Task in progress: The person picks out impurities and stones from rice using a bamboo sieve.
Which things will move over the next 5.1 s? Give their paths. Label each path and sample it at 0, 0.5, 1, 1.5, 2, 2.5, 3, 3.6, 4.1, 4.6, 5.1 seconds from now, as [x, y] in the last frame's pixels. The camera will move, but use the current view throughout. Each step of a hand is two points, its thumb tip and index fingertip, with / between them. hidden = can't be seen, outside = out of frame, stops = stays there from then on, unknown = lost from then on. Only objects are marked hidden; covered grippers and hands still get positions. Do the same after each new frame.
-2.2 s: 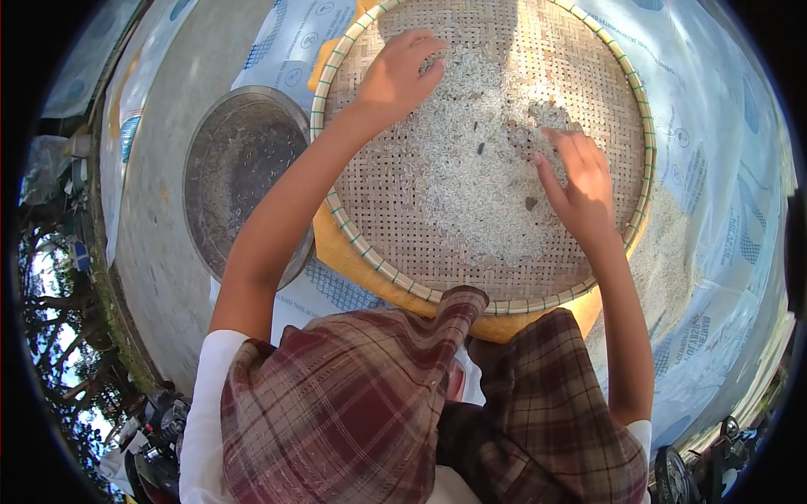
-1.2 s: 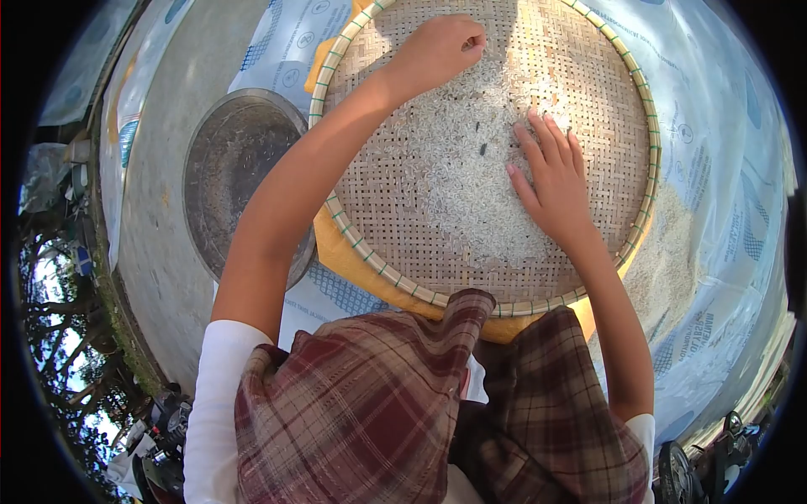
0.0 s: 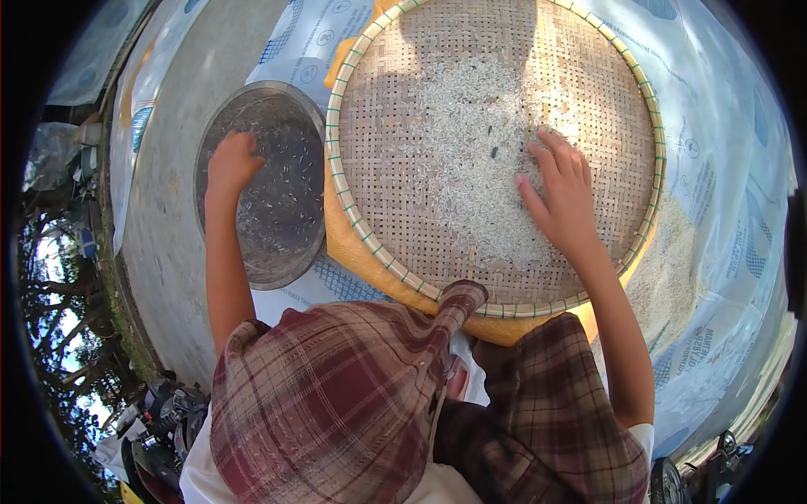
left hand: [260, 154]/[254, 146] [447, 68]/[450, 59] [447, 71]/[449, 63] [287, 114]/[292, 113] [292, 163]/[288, 162] [428, 108]/[426, 102] [425, 112]/[419, 109] [432, 113]/[426, 106] [431, 116]/[429, 108] [433, 115]/[429, 108] [447, 143]/[448, 135]
right hand: [524, 177]/[534, 138] [507, 151]/[523, 102] [505, 167]/[519, 121] [517, 180]/[527, 138] [515, 178]/[521, 138] [493, 180]/[492, 134] [500, 195]/[502, 149] [504, 188]/[511, 148] [492, 195]/[494, 145] [483, 209]/[491, 159] [472, 195]/[473, 146]

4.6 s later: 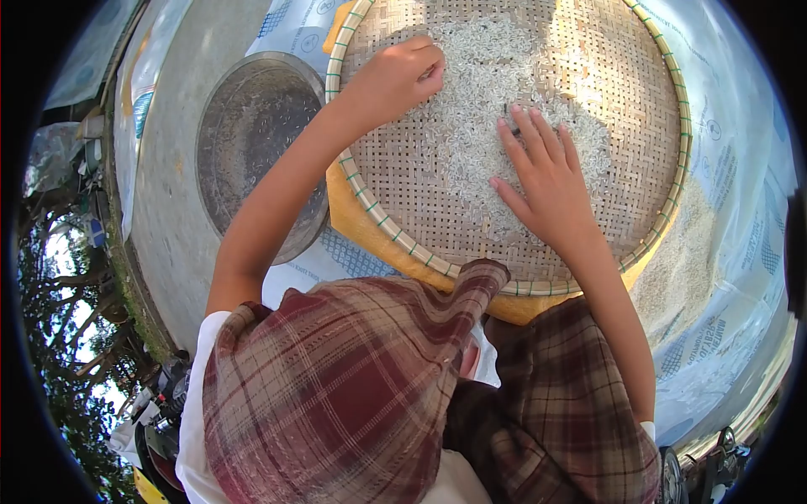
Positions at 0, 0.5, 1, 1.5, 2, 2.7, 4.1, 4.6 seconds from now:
left hand: [441, 76]/[437, 69] [457, 106]/[458, 98] [456, 113]/[458, 103] [449, 109]/[448, 100] [457, 110]/[465, 100] [479, 108]/[485, 100] [276, 134]/[273, 125] [447, 76]/[453, 63]
right hand: [498, 177]/[505, 123] [485, 162]/[486, 110] [490, 170]/[492, 124] [497, 171]/[500, 123] [494, 162]/[497, 116] [516, 157]/[525, 115] [501, 181]/[507, 131] [571, 150]/[579, 120]

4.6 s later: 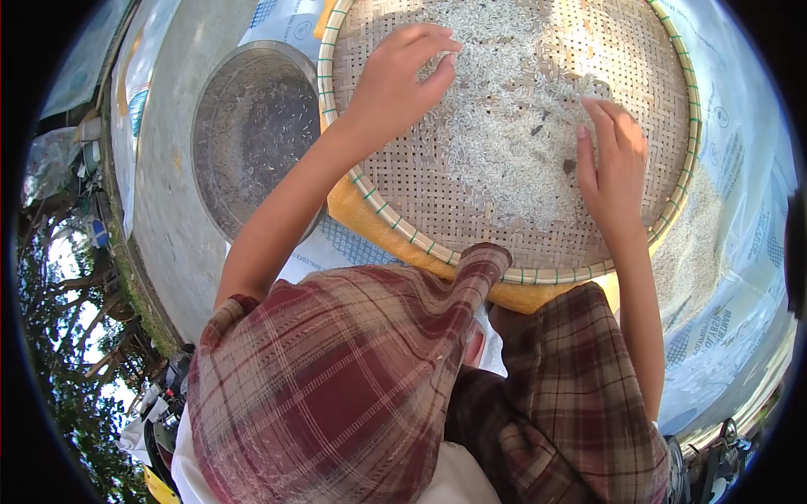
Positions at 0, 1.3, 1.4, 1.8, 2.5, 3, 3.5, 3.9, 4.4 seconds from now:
left hand: [444, 56]/[450, 42] [579, 107]/[577, 98] [576, 99]/[573, 92] [568, 104]/[576, 96] [593, 122]/[598, 128] [373, 69]/[392, 59] [342, 92]/[308, 67] [501, 138]/[507, 129] [502, 142]/[504, 133]
right hand: [578, 133]/[585, 102] [605, 137]/[610, 129] [611, 139]/[617, 131] [618, 142]/[622, 133] [599, 126]/[606, 116] [599, 141]/[616, 118] [529, 177]/[531, 125] [523, 183]/[525, 134] [526, 183]/[533, 141]

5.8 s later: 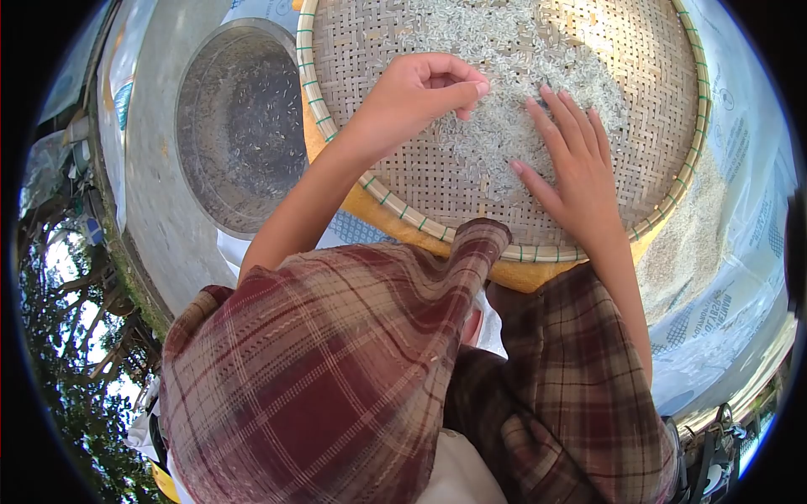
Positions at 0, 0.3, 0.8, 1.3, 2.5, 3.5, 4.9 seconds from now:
round woven bamboo sieve: [503, 71] [503, 71] [503, 71] [503, 71] [505, 70] [531, 73] [511, 60]
left hand: [481, 95]/[483, 92] [466, 83]/[476, 86] [371, 59]/[376, 55] [289, 77]/[271, 62] [307, 60]/[290, 54] [331, 31]/[316, 32] [499, 192]/[508, 183]

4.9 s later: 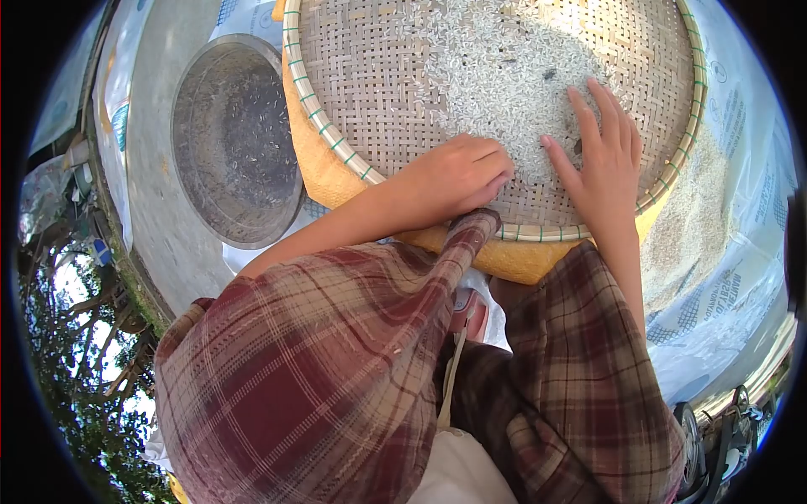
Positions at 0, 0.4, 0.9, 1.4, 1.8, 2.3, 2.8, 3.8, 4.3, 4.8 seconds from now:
left hand: [494, 185]/[502, 176] [447, 134]/[462, 121] [235, 112]/[235, 106] [253, 87]/[253, 74] [415, 14]/outside [475, 106]/[492, 70] [518, 71]/[530, 28] outside outside outside
right hand: [552, 136]/[576, 89] [554, 136]/[576, 92] [573, 138]/[576, 95] [544, 149]/[552, 94] [544, 156]/[547, 110] [592, 112]/[610, 64] [532, 133]/[545, 76] [541, 128]/[563, 77] stops

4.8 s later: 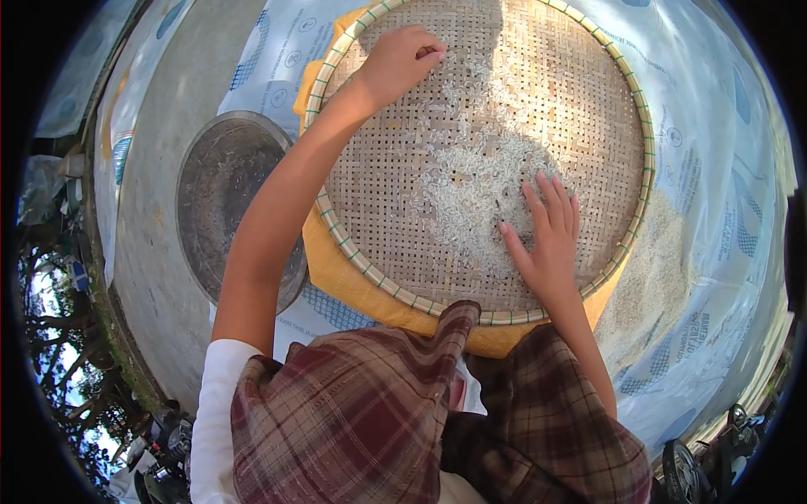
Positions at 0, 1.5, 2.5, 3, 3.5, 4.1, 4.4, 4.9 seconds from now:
left hand: [445, 57]/[442, 50] [435, 70]/[432, 59] [410, 86]/[415, 76] [368, 83]/[374, 64] [252, 173]/[238, 165] [547, 151]/[543, 147] [546, 148]/[540, 143] [547, 130]/[550, 124]

